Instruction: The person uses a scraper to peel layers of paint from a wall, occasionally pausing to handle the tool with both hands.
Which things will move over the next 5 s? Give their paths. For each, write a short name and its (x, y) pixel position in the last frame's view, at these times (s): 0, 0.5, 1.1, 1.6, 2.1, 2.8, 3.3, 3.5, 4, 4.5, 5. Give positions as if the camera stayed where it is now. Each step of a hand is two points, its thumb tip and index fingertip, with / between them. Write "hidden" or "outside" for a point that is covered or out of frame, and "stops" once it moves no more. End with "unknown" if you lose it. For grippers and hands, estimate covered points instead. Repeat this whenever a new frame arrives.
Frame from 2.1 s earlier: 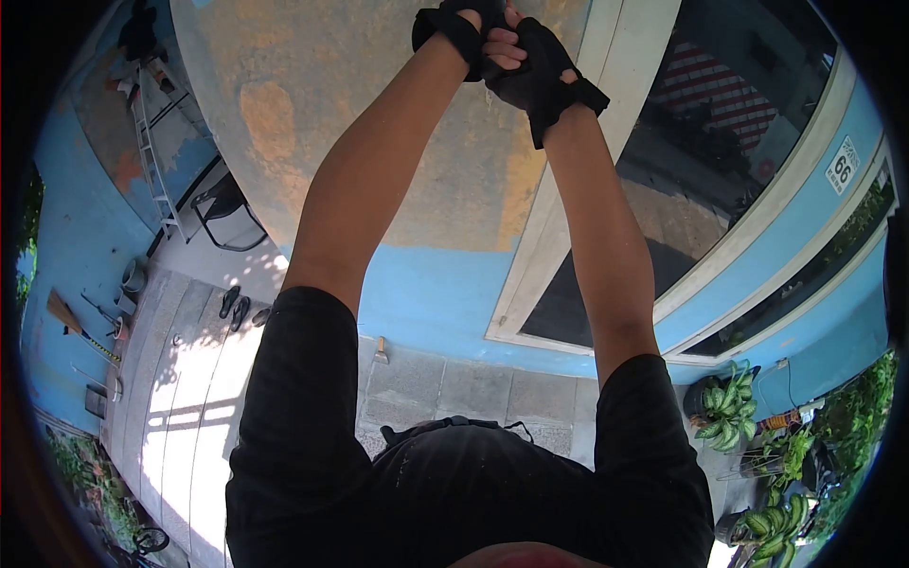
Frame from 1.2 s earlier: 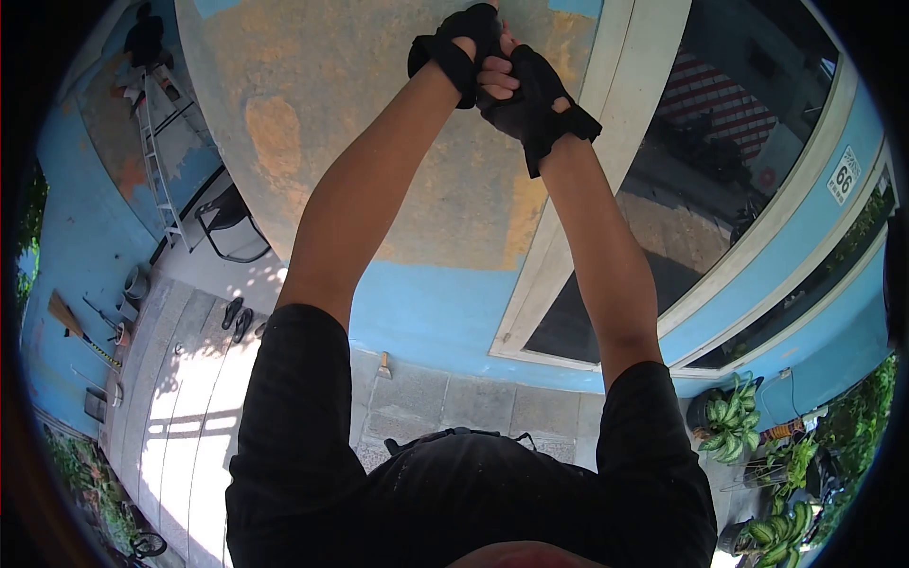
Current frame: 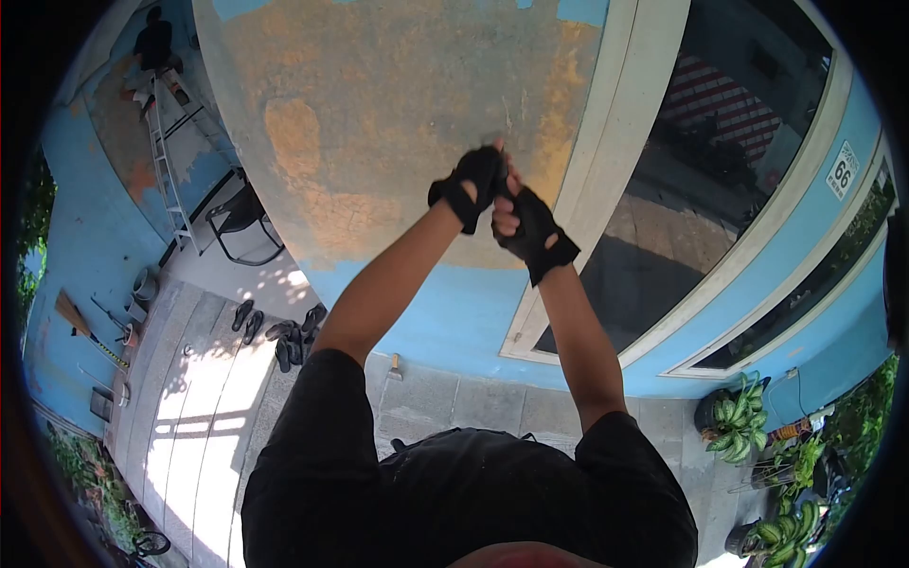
metal paint scraper with black handle: (504, 173) (500, 331) (476, 314) (458, 299) (485, 288) (397, 307) (415, 287) (463, 285) (467, 219) (523, 64) (523, 51)
left hand: (501, 145)/(506, 165) (480, 335)/(509, 347) (448, 337)/(480, 340) (436, 328)/(480, 327) (414, 323)/(464, 322) (417, 327)/(445, 330) (454, 318)/(469, 330) (434, 315)/(453, 330) (470, 191)/(498, 203) (518, 31)/(533, 52) (522, 18)/(532, 40)
right hand: (514, 182)/(507, 178) (500, 346)/(500, 335) (484, 336)/(488, 315) (462, 326)/(464, 306) (476, 311)/(479, 292) (403, 336)/(404, 311) (403, 322)/(414, 297) (454, 307)/(457, 288) (483, 246)/(469, 249) (533, 66)/(535, 70) (534, 51)/(537, 52)

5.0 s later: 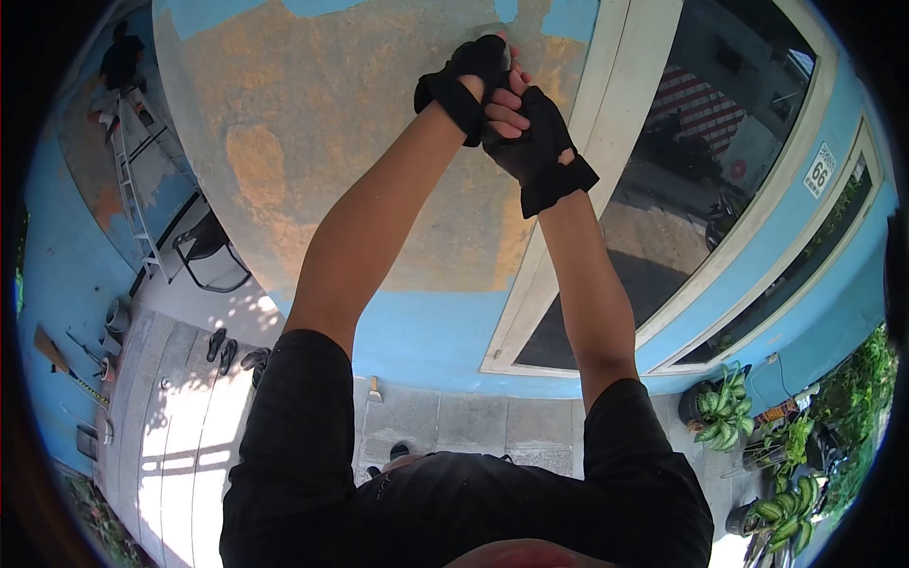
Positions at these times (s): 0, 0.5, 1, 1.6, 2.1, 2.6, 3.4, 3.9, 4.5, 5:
metal paint scraper with black handle: (506, 71) (505, 59) (505, 50) (507, 54) (506, 49) (515, 75) (517, 74) (520, 71) (518, 66) (516, 62)
right hand: (519, 71)/(522, 73) (516, 57)/(524, 59) (517, 60)/(518, 53) (515, 60)/(523, 58) (514, 54)/(517, 48) (522, 77)/(529, 76) (526, 77)/(529, 79) (530, 68)/(534, 67) (522, 65)/(527, 57) (522, 64)/(524, 65)

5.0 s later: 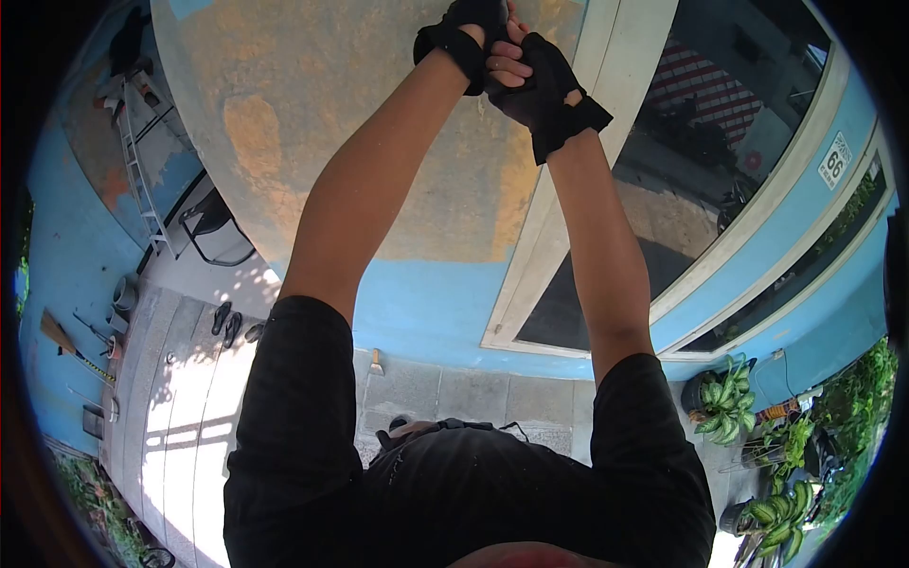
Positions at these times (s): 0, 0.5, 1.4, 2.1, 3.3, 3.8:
metal paint scraper with black handle: (506, 21) (503, 27) hidden (510, 30) (505, 71) (470, 344)
left hand: outside/(505, 14) outside/(496, 14) outside/(511, 25) outside/(512, 23) (504, 36)/(509, 63) (450, 340)/(469, 351)

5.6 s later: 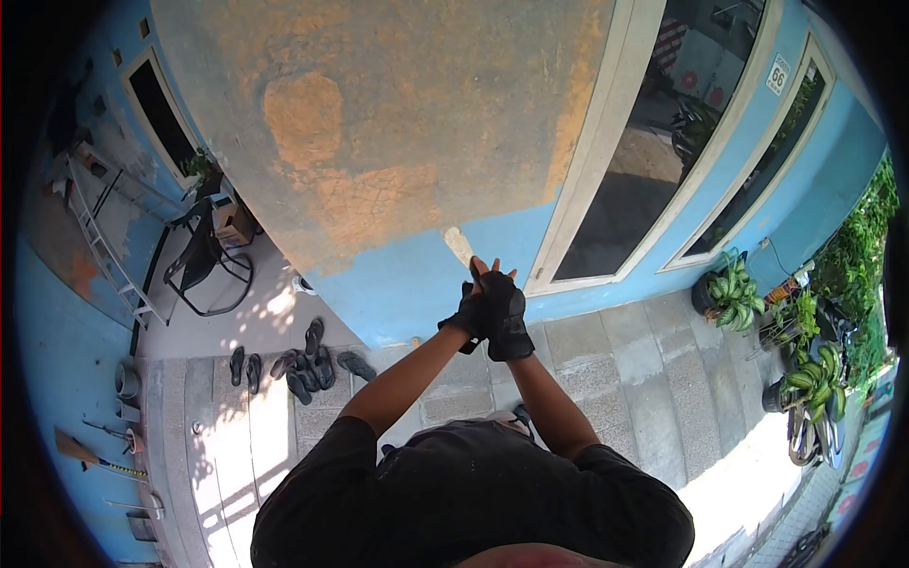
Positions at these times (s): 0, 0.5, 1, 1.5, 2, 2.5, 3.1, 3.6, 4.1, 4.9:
metal paint scraper with black handle: (470, 263) (533, 239) (578, 66) (569, 8) (563, 5) (561, 5) (572, 1) outside (571, 2) (582, 1)
left hand: (510, 301)/(507, 266) (518, 262)/(540, 261) (576, 60)/(582, 67) outside outside outside outside outside outside/(550, 4) outside/(585, 3)
right hand: (495, 278)/(498, 257) (528, 259)/(535, 243) (593, 78)/(593, 84) (584, 8)/(588, 7) (577, 2)/outside (577, 0)/outside outside outside (586, 4)/(592, 10) (590, 5)/outside

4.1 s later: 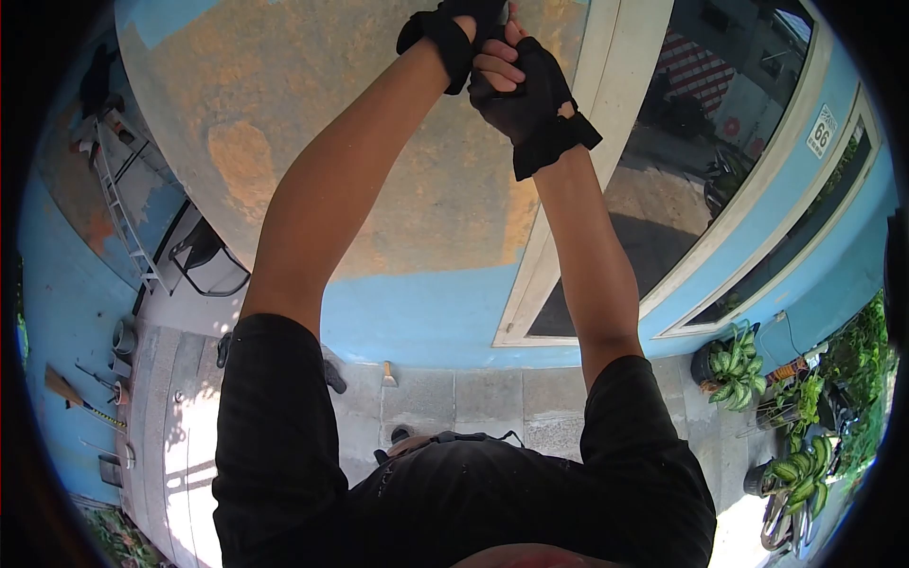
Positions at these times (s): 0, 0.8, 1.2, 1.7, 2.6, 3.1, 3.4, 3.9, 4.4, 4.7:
metal paint scraper with black handle: (504, 20) (512, 17) (512, 20) (516, 12) (509, 30) (497, 332) (452, 330) (416, 315) (351, 329) (326, 336)
left hand: outside/(490, 25) outside/(522, 19) outside/(515, 7) outside/(518, 3) (504, 2)/(515, 29) (492, 340)/(511, 349) (459, 341)/(488, 347) (411, 331)/(436, 326) (331, 348)/(352, 352) (316, 340)/(340, 339)
right hand: (514, 21)/(518, 28) (523, 21)/(524, 7) (528, 19)/(535, 18) (525, 15)/(529, 6) (518, 39)/(512, 31) (496, 341)/(501, 326) (459, 357)/(465, 333) (422, 337)/(428, 313) (350, 352)/(357, 334) (324, 362)/(330, 342)

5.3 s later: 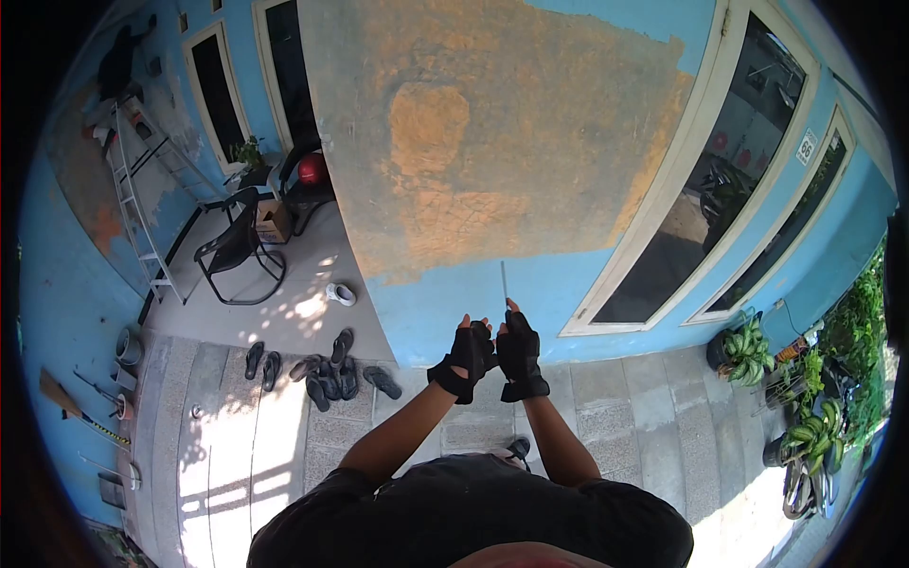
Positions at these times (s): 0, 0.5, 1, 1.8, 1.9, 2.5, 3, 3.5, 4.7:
metal paint scraper with black handle: (507, 297) (477, 301) (497, 301) (530, 318) (520, 320) (649, 308) (629, 290) (659, 224) (684, 99)
left hand: (467, 315)/(493, 318) (454, 312)/(483, 310) (450, 317)/(481, 317) (489, 325)/(517, 326) (501, 325)/(524, 326) (615, 318)/(630, 318) (623, 287)/(628, 288) (662, 211)/(662, 219) (690, 86)/(686, 94)
right hand: (505, 325)/(509, 300) (476, 324)/(483, 303) (489, 318)/(493, 304) (521, 340)/(524, 325) (526, 340)/(528, 324) (640, 326)/(644, 313) (636, 307)/(629, 298) (671, 235)/(667, 236) (689, 101)/(691, 100)

